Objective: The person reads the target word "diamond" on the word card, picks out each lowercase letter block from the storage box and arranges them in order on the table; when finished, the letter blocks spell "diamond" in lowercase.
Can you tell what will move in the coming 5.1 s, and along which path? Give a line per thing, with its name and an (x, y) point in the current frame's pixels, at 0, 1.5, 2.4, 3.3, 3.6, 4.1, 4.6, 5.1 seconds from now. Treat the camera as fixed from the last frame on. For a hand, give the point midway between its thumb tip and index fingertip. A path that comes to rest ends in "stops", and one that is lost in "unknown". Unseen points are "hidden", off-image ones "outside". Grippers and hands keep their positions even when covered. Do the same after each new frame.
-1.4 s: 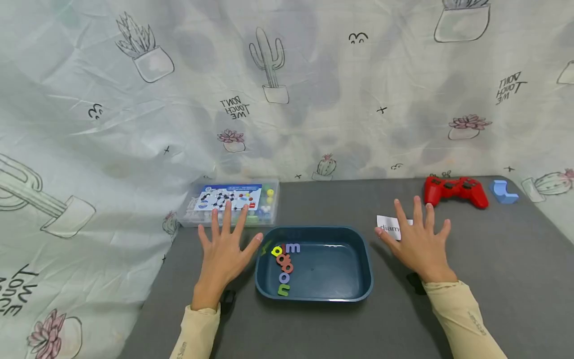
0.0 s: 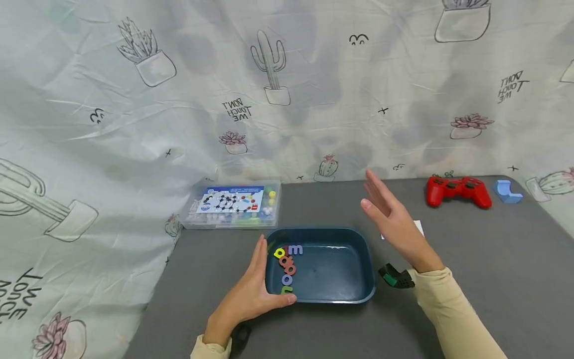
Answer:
red letter d block: (290, 269) hidden (291, 271) (289, 257) (290, 254) (289, 254) (291, 254) (314, 252)
right hand: (361, 187) (274, 252) (285, 277) (293, 272) (289, 263) (285, 260) (294, 256) (311, 254)

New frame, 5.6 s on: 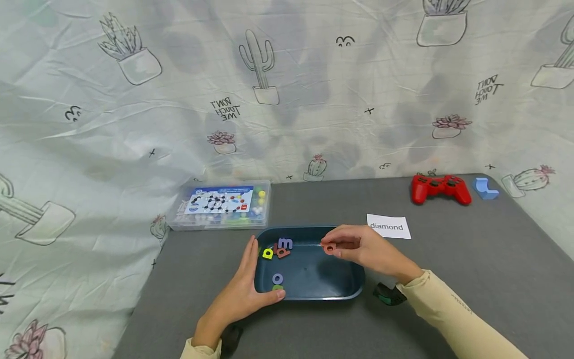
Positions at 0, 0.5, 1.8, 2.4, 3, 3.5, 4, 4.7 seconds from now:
red letter d block: (329, 248) (358, 241) (390, 256) stops
right hand: (324, 251) (353, 241) (388, 260) (386, 261) (391, 261) (391, 259) (391, 227) (331, 209)

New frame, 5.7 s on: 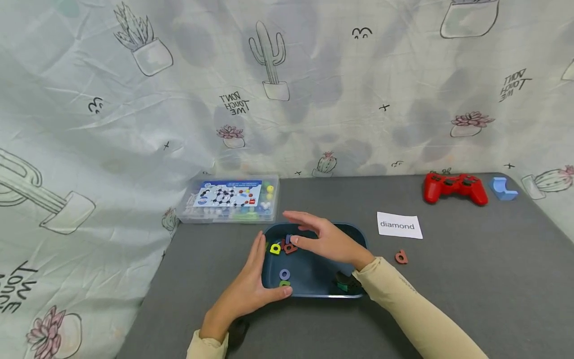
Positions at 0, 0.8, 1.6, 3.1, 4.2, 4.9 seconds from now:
red letter i block: (283, 243) hidden hidden hidden (316, 241) (347, 241)
purple letter m block: (291, 239) hidden (290, 250) hidden (298, 249) (298, 249)
right hand: (284, 228) (273, 251) (277, 259) (277, 259) (313, 239) (344, 243)

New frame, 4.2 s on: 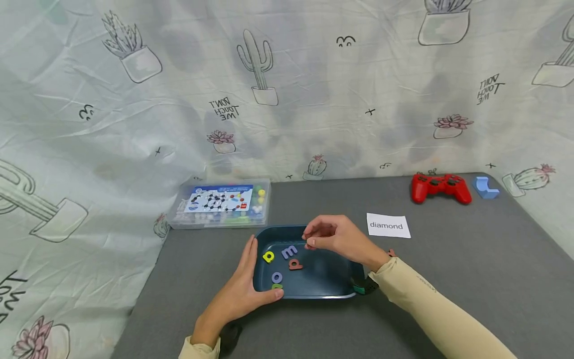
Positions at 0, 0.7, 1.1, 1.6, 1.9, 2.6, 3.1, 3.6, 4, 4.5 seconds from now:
red letter i block: (307, 242) (338, 242) (356, 246) (378, 249) (391, 249) (399, 254) stops
right hand: (304, 241) (334, 244) (354, 247) (376, 250) (389, 250) (398, 255) (397, 259) (395, 255) (396, 255) (392, 258)

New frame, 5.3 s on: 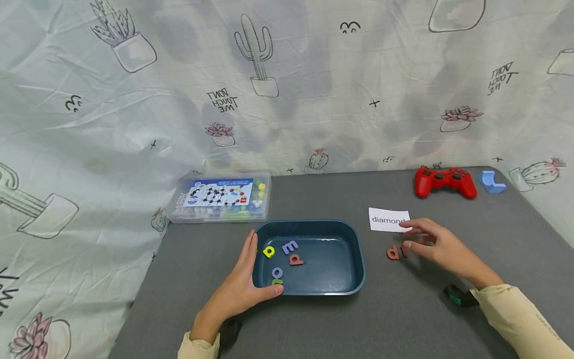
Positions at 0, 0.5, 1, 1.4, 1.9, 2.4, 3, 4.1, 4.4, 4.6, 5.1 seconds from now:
yellow letter a block: (269, 251) (269, 251) (269, 251) (269, 251) (269, 251) (269, 251) (269, 251) (280, 256) (274, 251) (273, 247) (281, 240)
right hand: (402, 236) (386, 209) (340, 198) (305, 202) (279, 216) (264, 232) (260, 246) (269, 266) (265, 256) (265, 251) (278, 244)

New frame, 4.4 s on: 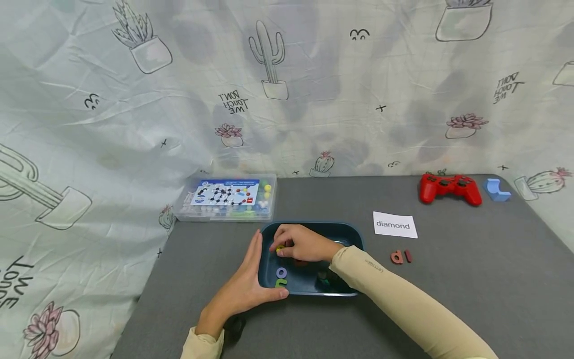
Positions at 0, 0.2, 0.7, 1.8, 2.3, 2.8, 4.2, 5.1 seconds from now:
yellow letter a block: (280, 250) (279, 247) (287, 240) (337, 234) (362, 235) (384, 239) (421, 255) (419, 256)
right hand: (270, 255) (271, 250) (284, 243) (335, 238) (360, 239) (384, 243) (419, 259) (418, 258)

